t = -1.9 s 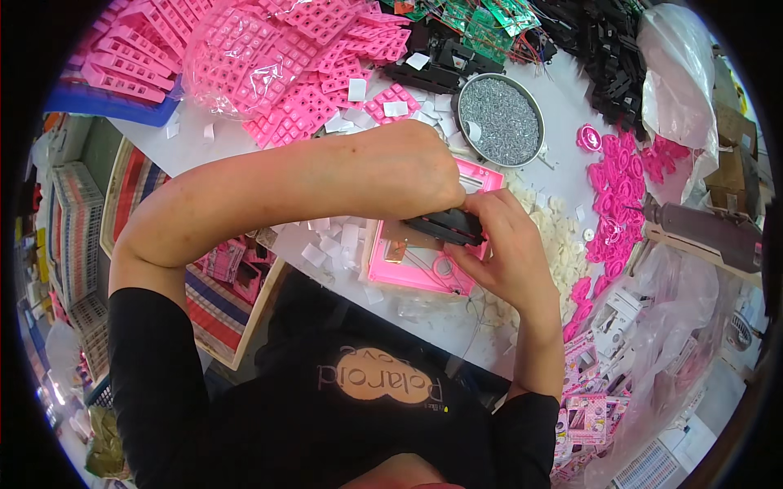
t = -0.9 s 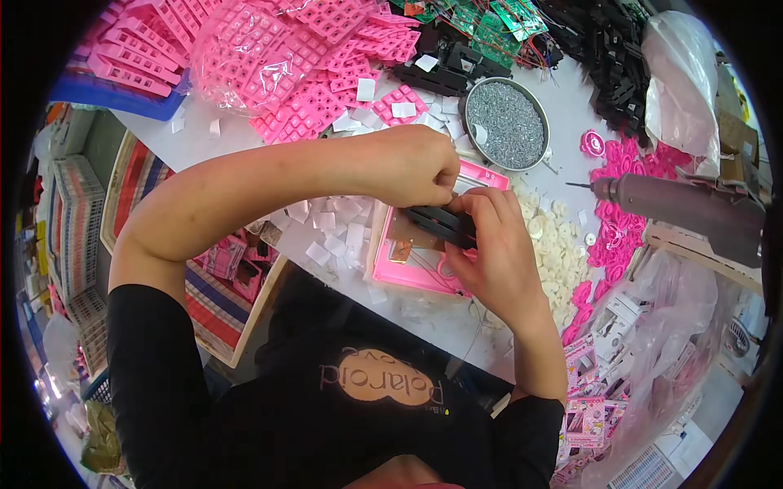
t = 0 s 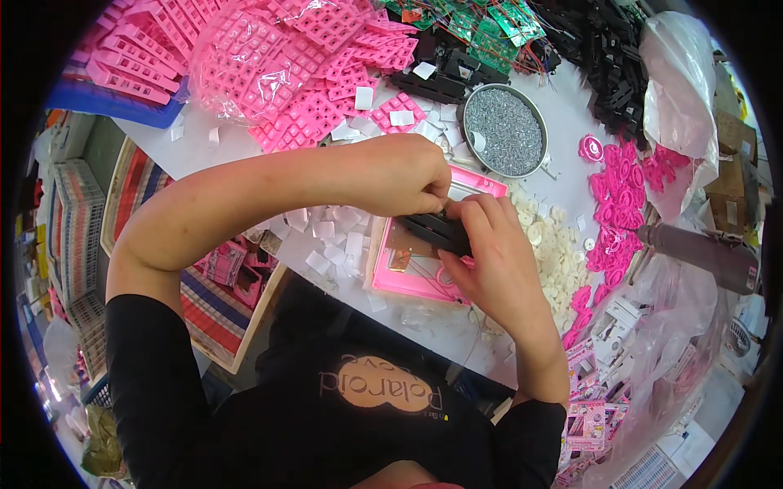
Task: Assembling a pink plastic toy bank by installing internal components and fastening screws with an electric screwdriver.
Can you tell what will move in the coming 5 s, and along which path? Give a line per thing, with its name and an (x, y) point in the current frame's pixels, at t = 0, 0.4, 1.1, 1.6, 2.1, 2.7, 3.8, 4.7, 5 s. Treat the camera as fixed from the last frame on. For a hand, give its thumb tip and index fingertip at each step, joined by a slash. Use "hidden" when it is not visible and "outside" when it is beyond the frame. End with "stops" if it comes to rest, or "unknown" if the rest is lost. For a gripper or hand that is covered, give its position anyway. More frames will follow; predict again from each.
grey electric screwdriver: (702, 252) (702, 252) (702, 252) (702, 252) (702, 252) (702, 252) (652, 236) (612, 356) (613, 326)
left hand: (432, 209)/(424, 200) (434, 209)/(425, 198) (432, 208)/(432, 195) (427, 212)/(422, 203) (436, 213)/(431, 201) (453, 197)/(446, 191) (518, 142)/(511, 135) (443, 272)/(446, 254) (422, 249)/(440, 212)
right hand: (452, 253)/(455, 213) (452, 252)/(454, 216) (453, 252)/(458, 203) (451, 255)/(454, 218) (454, 254)/(452, 217) (695, 265)/(715, 238) (612, 214)/(624, 167) (568, 386)/(598, 335) (574, 327)/(592, 273)

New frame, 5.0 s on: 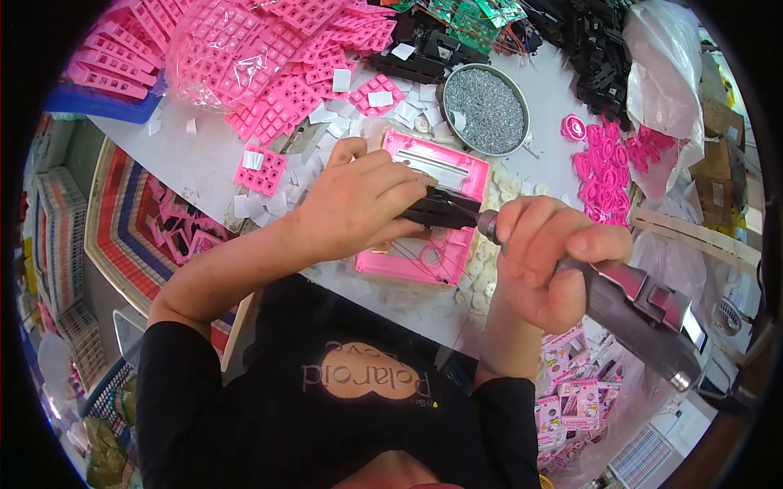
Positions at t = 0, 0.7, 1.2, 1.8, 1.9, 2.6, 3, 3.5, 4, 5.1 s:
grey electric screwdriver: (606, 300) (558, 314) (543, 329) (583, 279) (594, 264) (690, 186) (690, 186) (634, 238) (632, 106) (561, 282)
left hand: (405, 231)/(422, 192) (399, 251)/(413, 210) (405, 246)/(412, 211) (401, 247)/(411, 215) (403, 247)/(413, 215) (398, 248)/(410, 212) (396, 250)/(412, 213) (388, 247)/(406, 206) (631, 152)/(655, 66) (395, 253)/(408, 211)
right hand: (567, 299)/(582, 244) (467, 301)/(494, 253) (435, 292)/(464, 265) (485, 294)/(495, 220) (488, 285)/(518, 164) (447, 248)/(453, 211) (448, 250)/(452, 213) (670, 255)/(663, 175) (546, 83)/(568, 59) (475, 275)/(510, 225)

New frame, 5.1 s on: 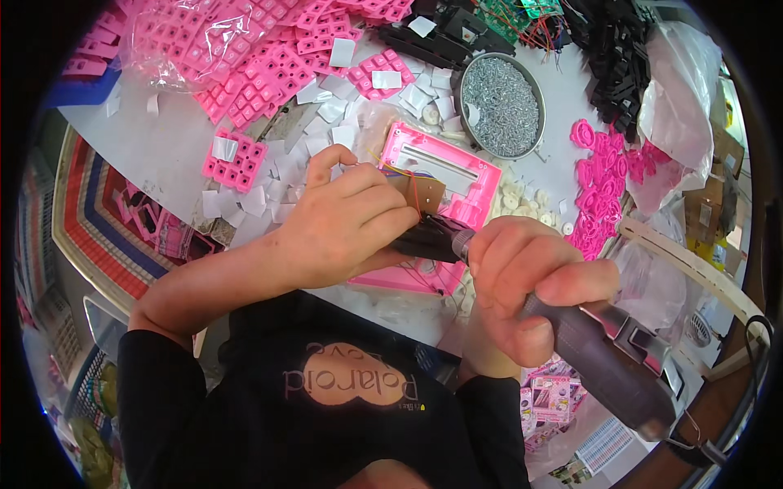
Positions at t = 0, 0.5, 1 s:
grey electric screwdriver: (581, 340) (581, 347) (667, 321)
right hand: (506, 336)/(553, 291) (490, 324)/(530, 298) (480, 278)/(561, 163)

